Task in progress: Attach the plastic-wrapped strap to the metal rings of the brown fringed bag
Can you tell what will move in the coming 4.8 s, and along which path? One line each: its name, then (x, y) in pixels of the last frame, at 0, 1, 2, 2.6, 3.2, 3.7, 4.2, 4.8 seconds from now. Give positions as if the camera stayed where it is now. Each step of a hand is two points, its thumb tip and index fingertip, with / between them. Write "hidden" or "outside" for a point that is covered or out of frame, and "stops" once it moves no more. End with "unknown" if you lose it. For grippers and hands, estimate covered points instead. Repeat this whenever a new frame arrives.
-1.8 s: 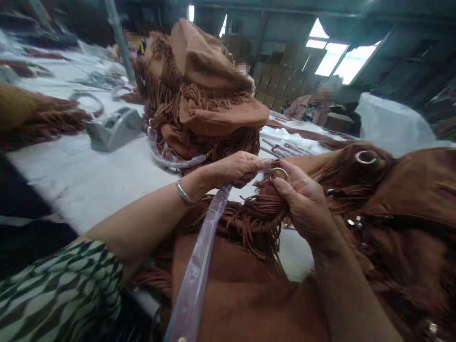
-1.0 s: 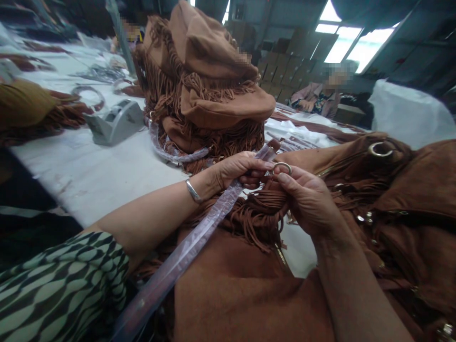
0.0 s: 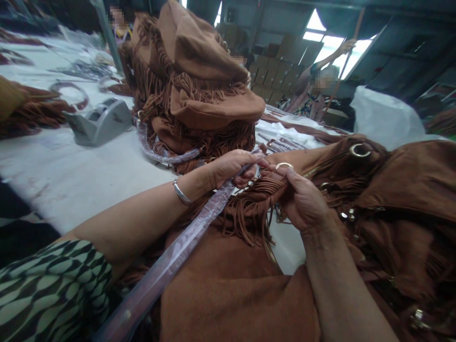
plastic-wrapped brown strap: (202, 221) (205, 223) (214, 211) (304, 194) (383, 289) outside (386, 339) (348, 304)
brown fringed bag with metal rings: (228, 282) (231, 286) (229, 278) (233, 291) (236, 286) (237, 301) (237, 302) (235, 313)
left hand: (264, 156)/(271, 167) (273, 150)/(275, 178) (274, 149)/(268, 176) (285, 216)/(281, 206) (275, 207)/(284, 194) (317, 237)/(301, 217) (308, 230)/(296, 218) (313, 242)/(306, 215)
right hand: (285, 165)/(274, 167) (283, 171)/(273, 166) (280, 173)/(274, 161) (449, 158)/(449, 154) (385, 172)/(362, 187) (401, 213)/(407, 242) (318, 215)/(322, 232) (316, 228)/(316, 238)

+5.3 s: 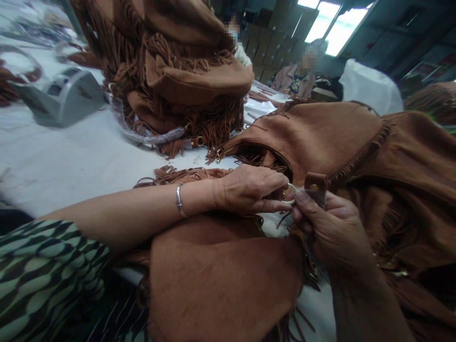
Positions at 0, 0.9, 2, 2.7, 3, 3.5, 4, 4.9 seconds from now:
plastic-wrapped brown strap: (309, 249) (324, 265) (319, 262) (314, 258) (321, 227) (310, 200) (309, 203) (309, 218)
brown fringed bag with metal rings: (222, 271) (220, 281) (222, 269) (222, 272) (222, 270) (222, 269) (222, 267) (221, 273)
left hand: (290, 209)/(282, 194) (274, 224)/(276, 213) (287, 211)/(274, 197) (296, 217)/(277, 192) (298, 213)/(275, 192) (296, 209)/(282, 187) (294, 207)/(278, 187) (288, 227)/(273, 201)
right hand: (292, 191)/(294, 204) (285, 203)/(289, 218) (301, 182)/(296, 198) (294, 189)/(290, 202) (323, 185)/(299, 206) (295, 197)/(291, 190) (287, 200)/(297, 191) (307, 199)/(312, 227)

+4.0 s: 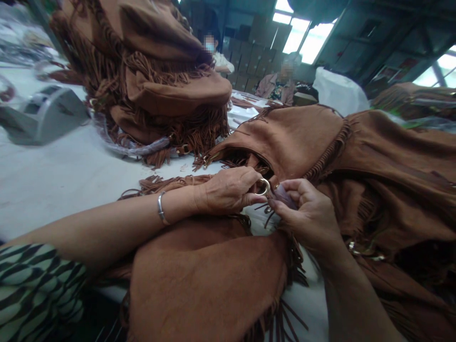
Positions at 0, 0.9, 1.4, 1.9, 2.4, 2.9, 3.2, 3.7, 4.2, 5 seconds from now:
plastic-wrapped brown strap: (286, 199) (286, 213) (281, 215) (281, 220) (277, 210) (274, 215) (274, 220) (327, 269) (290, 195) (312, 176)
brown fringed bag with metal rings: (207, 270) (208, 276) (207, 278) (206, 279) (206, 279) (206, 280) (208, 280) (208, 276) (209, 263) (182, 250)
left hand: (270, 203)/(258, 187) (267, 223)/(256, 201) (265, 229)/(255, 207) (268, 227)/(258, 214) (270, 227)/(260, 212) (263, 224)/(259, 210) (265, 220)/(259, 198) (265, 204)/(260, 193) (250, 155)/(250, 154) (270, 161)/(256, 164)
right hand: (267, 198)/(276, 189) (282, 195)/(289, 221) (273, 196)/(280, 220) (272, 199)/(277, 225) (275, 210)/(282, 235) (274, 215)/(279, 239) (270, 215)/(282, 241) (288, 210)/(281, 224) unknown

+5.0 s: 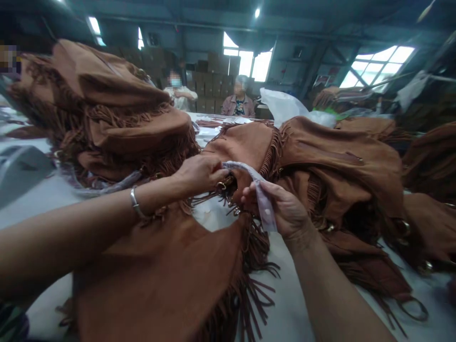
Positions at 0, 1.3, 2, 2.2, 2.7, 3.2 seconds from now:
plastic-wrapped brown strap: (255, 177) (222, 179) (218, 178) (255, 186) (257, 193) (234, 202)
brown fringed bag with metal rings: (160, 271) (173, 295) (173, 295) (173, 295) (171, 300) (105, 319)
left hand: (225, 172)/(216, 176) (227, 198)/(219, 201) (231, 192)/(230, 202) (240, 200)/(235, 211) (259, 242)/(258, 238) (236, 265)/(218, 264)
right hand: (259, 183)/(253, 186) (227, 194)/(228, 194) (217, 214)/(212, 214) (277, 173)/(280, 175) (296, 167)/(289, 173) (242, 200)/(238, 200)

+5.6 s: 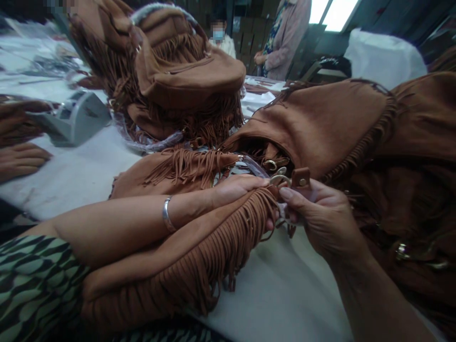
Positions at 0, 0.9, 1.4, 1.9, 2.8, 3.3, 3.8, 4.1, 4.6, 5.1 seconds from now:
plastic-wrapped brown strap: (258, 170) (276, 183) (302, 227) (310, 238) (263, 181) (261, 179) (259, 182) (260, 183) (258, 184) (260, 180)
brown fringed bag with metal rings: (182, 247) (183, 268) (173, 282) (177, 301) (176, 255) (173, 255) (173, 256) (172, 253) (168, 253) (174, 251)
right hand: (278, 190)/(280, 188) (298, 216)/(298, 216) (301, 196)/(310, 209) (297, 215)/(308, 219) (283, 192)/(281, 206) (267, 204)/(268, 203) (280, 193)/(277, 208) (276, 191)/(281, 219) (273, 196)/(282, 222) (270, 209)/(274, 205)

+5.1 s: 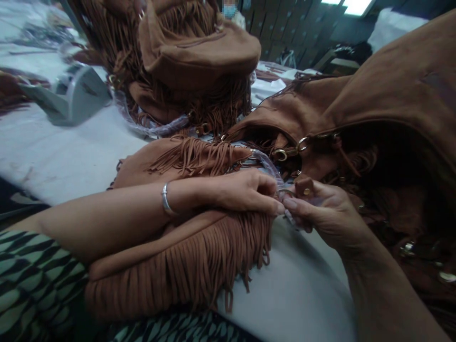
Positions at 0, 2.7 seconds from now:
plastic-wrapped brown strap: (273, 171) (283, 186)
brown fringed bag with metal rings: (182, 237) (171, 254)
left hand: (284, 208)/(278, 205) (295, 213)/(294, 229)
right hand: (282, 201)/(285, 197) (302, 229)/(292, 231)

